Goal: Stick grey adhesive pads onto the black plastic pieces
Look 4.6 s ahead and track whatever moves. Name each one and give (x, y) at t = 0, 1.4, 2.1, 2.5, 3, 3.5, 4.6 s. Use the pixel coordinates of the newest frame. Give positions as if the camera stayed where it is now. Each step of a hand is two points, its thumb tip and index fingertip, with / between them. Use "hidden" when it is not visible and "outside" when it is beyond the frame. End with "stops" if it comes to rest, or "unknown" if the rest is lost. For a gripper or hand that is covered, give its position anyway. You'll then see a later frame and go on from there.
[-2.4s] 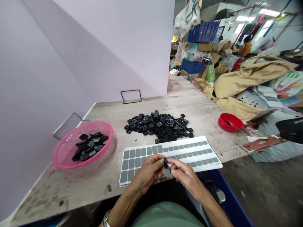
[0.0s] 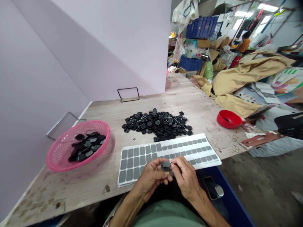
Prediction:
black plastic piece: (166, 166) (166, 168) (153, 160) hidden hidden hidden hidden
left hand: (171, 173)/(168, 161) (167, 164)/(169, 163) (155, 158)/(158, 159) (157, 162)/(163, 161) (158, 163)/(165, 160) (114, 143)/(119, 140) (133, 132)/(131, 132)
right hand: (175, 164)/(171, 166) (172, 166)/(170, 171) (180, 151)/(177, 154) (166, 144)/(165, 145) (163, 143)/(162, 145) (174, 147)/(176, 154) (181, 161)/(177, 163)

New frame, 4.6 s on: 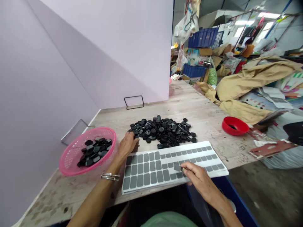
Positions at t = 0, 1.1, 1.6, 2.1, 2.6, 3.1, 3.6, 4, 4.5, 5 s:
black plastic piece: hidden (167, 171) (167, 174) (167, 175) (167, 177) (158, 177) hidden hidden hidden hidden
black plastic piece: hidden (151, 146) (151, 146) (151, 146) (151, 146) (151, 146) (151, 146) (151, 146) (153, 147) (160, 161)
grey adhesive pad: (178, 168) (165, 189) (170, 172) (168, 174) hidden hidden hidden hidden hidden hidden
grey adhesive pad: hidden hidden hidden hidden hidden hidden hidden (165, 162) (172, 170) (166, 174)
left hand: (138, 139)/(136, 138) (172, 179)/(170, 167) (171, 182)/(168, 170) (172, 183)/(170, 170) (168, 171)/(168, 173) (157, 179)/(163, 181) (156, 181)/(161, 183) (123, 157)/(127, 153) (152, 148)/(155, 148) (160, 155)/(160, 162)
right hand: (185, 169)/(181, 171) (173, 189)/(163, 172) (178, 173)/(173, 171) (178, 176)/(171, 175) (177, 176)/(171, 178) (170, 162)/(168, 164) (163, 161)/(162, 163) (172, 160)/(171, 165) (180, 168)/(178, 173) (173, 177)/(166, 164)

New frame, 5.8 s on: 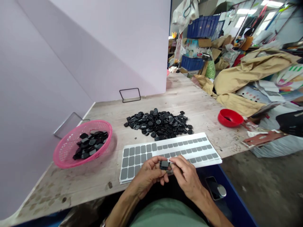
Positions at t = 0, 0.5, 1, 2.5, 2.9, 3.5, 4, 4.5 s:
black plastic piece: (164, 165) (163, 166) (154, 157) hidden hidden hidden hidden hidden
black plastic piece: hidden hidden hidden hidden hidden (158, 158) (163, 164) (163, 163)
grey adhesive pad: hidden hidden hidden (164, 159) (167, 163) (158, 173) (166, 162) (164, 161)
left hand: (168, 172)/(167, 161) (167, 172)/(166, 161) (157, 156)/(157, 154) (119, 132)/(120, 123) (130, 131)/(135, 128) (160, 162)/(160, 152) (168, 170)/(166, 159) (168, 169)/(166, 158)
right hand: (174, 165)/(168, 163) (173, 166)/(166, 165) (180, 160)/(175, 161) (170, 157)/(168, 162) (173, 161)/(172, 166) (166, 169)/(159, 159) (175, 162)/(170, 157) (175, 162)/(168, 160)

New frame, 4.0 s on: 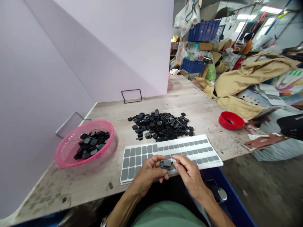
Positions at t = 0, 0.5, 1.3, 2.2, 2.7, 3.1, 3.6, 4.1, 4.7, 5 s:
right hand: (177, 163)/(171, 158) (176, 163)/(169, 161) (174, 166)/(167, 163) (201, 152)/(196, 150) (218, 149)/(213, 147) (217, 150)/(213, 146) (168, 147)/(167, 149) (160, 148)/(160, 150) (164, 145)/(163, 148) (160, 147)/(160, 149)

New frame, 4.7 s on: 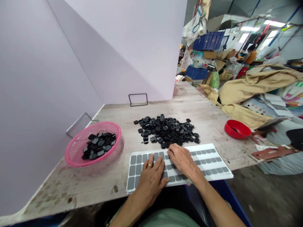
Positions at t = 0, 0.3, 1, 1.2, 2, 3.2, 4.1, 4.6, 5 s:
black plastic piece: hidden hidden hidden hidden (146, 144) (166, 173) (169, 171) (168, 173) hidden
grey adhesive pad: hidden hidden (164, 155) (166, 155) (174, 165) (167, 198) (169, 171) (168, 172) hidden
left hand: (167, 178)/(166, 162) (167, 178)/(165, 162) (168, 178)/(166, 163) (161, 165)/(162, 158) (149, 145)/(149, 142) (171, 182)/(172, 169) (175, 178)/(170, 167) (174, 175)/(171, 169) (153, 163)/(153, 163)
right hand: (170, 151)/(169, 153) (167, 152)/(166, 154) (170, 152)/(168, 154) (172, 152)/(171, 155) (182, 164)/(178, 166) (177, 193)/(164, 178) (178, 172)/(170, 169) (177, 174)/(170, 175) (182, 169)/(177, 168)

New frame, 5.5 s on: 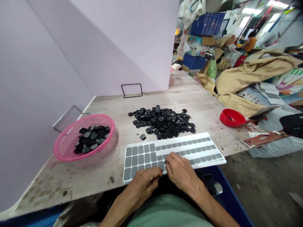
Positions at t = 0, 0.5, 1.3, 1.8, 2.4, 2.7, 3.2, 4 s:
black plastic piece: (143, 137) (143, 137) (145, 136) (162, 158) (165, 162) (165, 161) (166, 162) hidden
grey adhesive pad: hidden (162, 161) (169, 157) (162, 177) (166, 159) (165, 160) hidden hidden
left hand: (156, 180)/(163, 184) (152, 178)/(158, 177) (146, 138)/(146, 138) (166, 165)/(164, 154) (170, 169)/(167, 158) (170, 166)/(168, 157) (168, 161)/(167, 159) (153, 161)/(155, 166)
right hand: (170, 162)/(168, 165) (167, 158)/(170, 163) (177, 157)/(172, 157) (169, 172)/(160, 159) (175, 160)/(169, 158) (174, 160)/(167, 159) (172, 163)/(166, 163) (158, 145)/(157, 146)

